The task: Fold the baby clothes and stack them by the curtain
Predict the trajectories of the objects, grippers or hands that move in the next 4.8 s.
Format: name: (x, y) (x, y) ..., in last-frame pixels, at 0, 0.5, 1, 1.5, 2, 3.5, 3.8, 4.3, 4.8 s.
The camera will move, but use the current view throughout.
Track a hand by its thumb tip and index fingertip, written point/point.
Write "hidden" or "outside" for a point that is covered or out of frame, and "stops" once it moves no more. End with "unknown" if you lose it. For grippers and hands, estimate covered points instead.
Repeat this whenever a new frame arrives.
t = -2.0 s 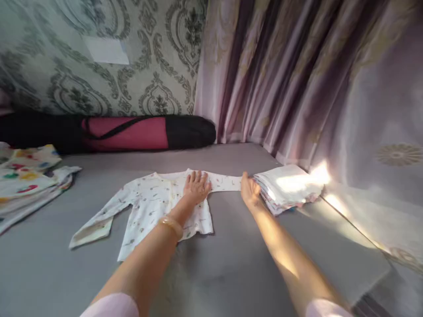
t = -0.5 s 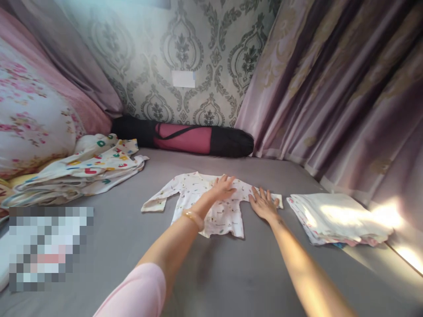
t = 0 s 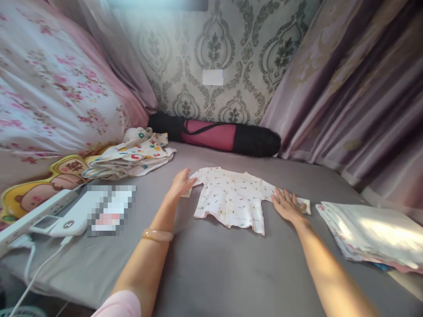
left hand: (196, 179)/(192, 170) (188, 188)/(180, 186) (186, 191)/(179, 190) (169, 177)/(174, 171) (172, 176)/(166, 177) (198, 204)/(191, 211) (204, 211)/(195, 216) (202, 204)/(198, 198) (196, 207)/(198, 205)
right hand: (274, 196)/(277, 190) (269, 186)/(274, 181) (206, 175)/(204, 170) (203, 172)/(206, 167) (198, 175)/(203, 169) (269, 223)/(272, 233) (261, 227)/(264, 235) (265, 226)/(262, 221) (268, 229)/(259, 221)

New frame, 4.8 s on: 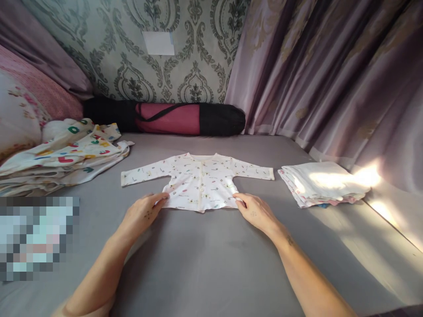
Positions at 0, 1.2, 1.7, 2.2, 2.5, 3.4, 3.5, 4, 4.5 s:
left hand: (165, 201)/(168, 198) (199, 209)/(197, 211) (202, 211)/(202, 213) (199, 212)/(204, 205) (222, 201)/(220, 205) (241, 207)/(240, 211) (246, 207)/(240, 213) (237, 203)/(225, 185) (251, 216)/(241, 197)
right hand: (240, 201)/(232, 197) (209, 204)/(205, 207) (208, 204)/(201, 205) (215, 206)/(209, 197) (243, 180)/(238, 180) (240, 173)/(234, 173) (243, 173)/(234, 173) (221, 179)/(221, 170) (254, 157)/(252, 154)

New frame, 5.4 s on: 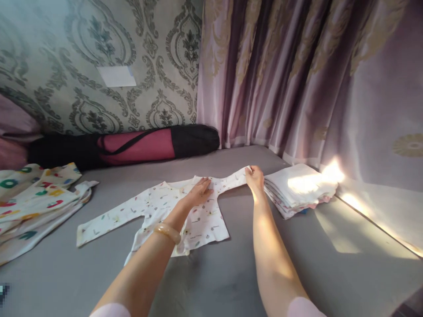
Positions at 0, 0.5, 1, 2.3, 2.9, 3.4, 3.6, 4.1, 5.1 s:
left hand: (211, 191)/(212, 182) (217, 197)/(213, 180) (217, 198)/(215, 180) (180, 183)/(178, 184) (171, 187)/(169, 180) (171, 188)/(175, 189) (171, 188)/(172, 191) (182, 192)/(184, 183) (185, 194)/(175, 186)
right hand: (247, 170)/(247, 169) (243, 163)/(242, 162) (213, 159)/(212, 163) (211, 167)/(208, 169) (199, 187)/(204, 178) (200, 188)/(204, 179) (199, 188)/(204, 179) (186, 196)/(183, 185) (197, 192)/(201, 180)

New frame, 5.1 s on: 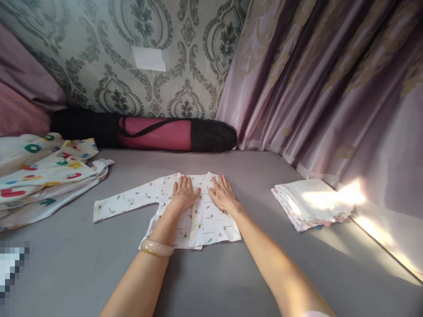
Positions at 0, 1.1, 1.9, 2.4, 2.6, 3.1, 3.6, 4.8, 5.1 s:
left hand: (198, 189)/(188, 179) (138, 180)/(137, 177) (111, 200)/(105, 202) (107, 177)/(102, 175) (116, 169)/(111, 168) (154, 162)/(150, 160) (168, 179)/(164, 168) (160, 209)/(162, 204) (161, 209)/(157, 210)
right hand: (211, 189)/(214, 178) (188, 189)/(186, 180) (170, 187)/(172, 176) (157, 194)/(163, 180) (157, 197)/(160, 180) (173, 176)/(169, 178) (198, 173)/(192, 176) (211, 185)/(207, 178) (209, 186)/(206, 179)

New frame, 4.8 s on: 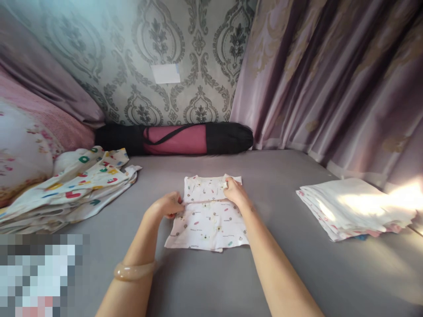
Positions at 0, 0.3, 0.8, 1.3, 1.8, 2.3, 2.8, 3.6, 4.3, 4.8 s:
left hand: (181, 211)/(182, 206) (182, 211)/(178, 212) (189, 181)/(185, 187) (187, 182)/(184, 185) (189, 183)/(189, 183) (200, 193)/(192, 182) (188, 193)/(189, 182) (201, 248)/(200, 222) (168, 246)/(168, 236) (176, 233)/(173, 231)
right hand: (228, 188)/(224, 180) (227, 189)/(223, 182) (223, 183)/(223, 184) (222, 184)/(221, 181) (212, 184)/(210, 179) (211, 189)/(216, 180) (215, 193)/(218, 181) (225, 235)/(223, 215) (268, 244)/(261, 245) (260, 233)/(256, 232)

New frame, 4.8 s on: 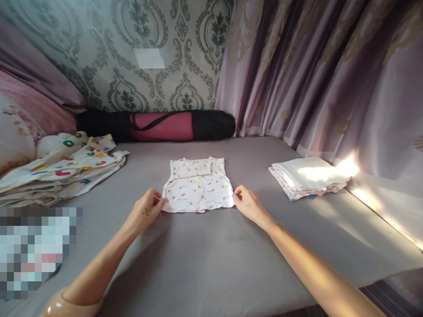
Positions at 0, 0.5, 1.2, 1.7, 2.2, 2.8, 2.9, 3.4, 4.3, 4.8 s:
white patterned baby shirt: (198, 186) (198, 185) (199, 195) (200, 195) (201, 185) stops
left hand: (166, 199)/(163, 200) (161, 205)/(175, 195) (160, 216)/(177, 208) (166, 202)/(172, 201) (173, 170)/(170, 175) (173, 193)/(169, 200) (174, 194)/(169, 202) (168, 192)/(165, 195) (199, 187)/(197, 176) (195, 184)/(185, 173)
right hand: (235, 196)/(233, 197) (238, 198)/(221, 196) (248, 207)/(225, 204) (239, 196)/(229, 196) (228, 170)/(227, 173) (233, 186)/(234, 193) (232, 189)/(234, 196) (234, 187)/(236, 193) (203, 188)/(199, 176) (205, 186)/(212, 172)

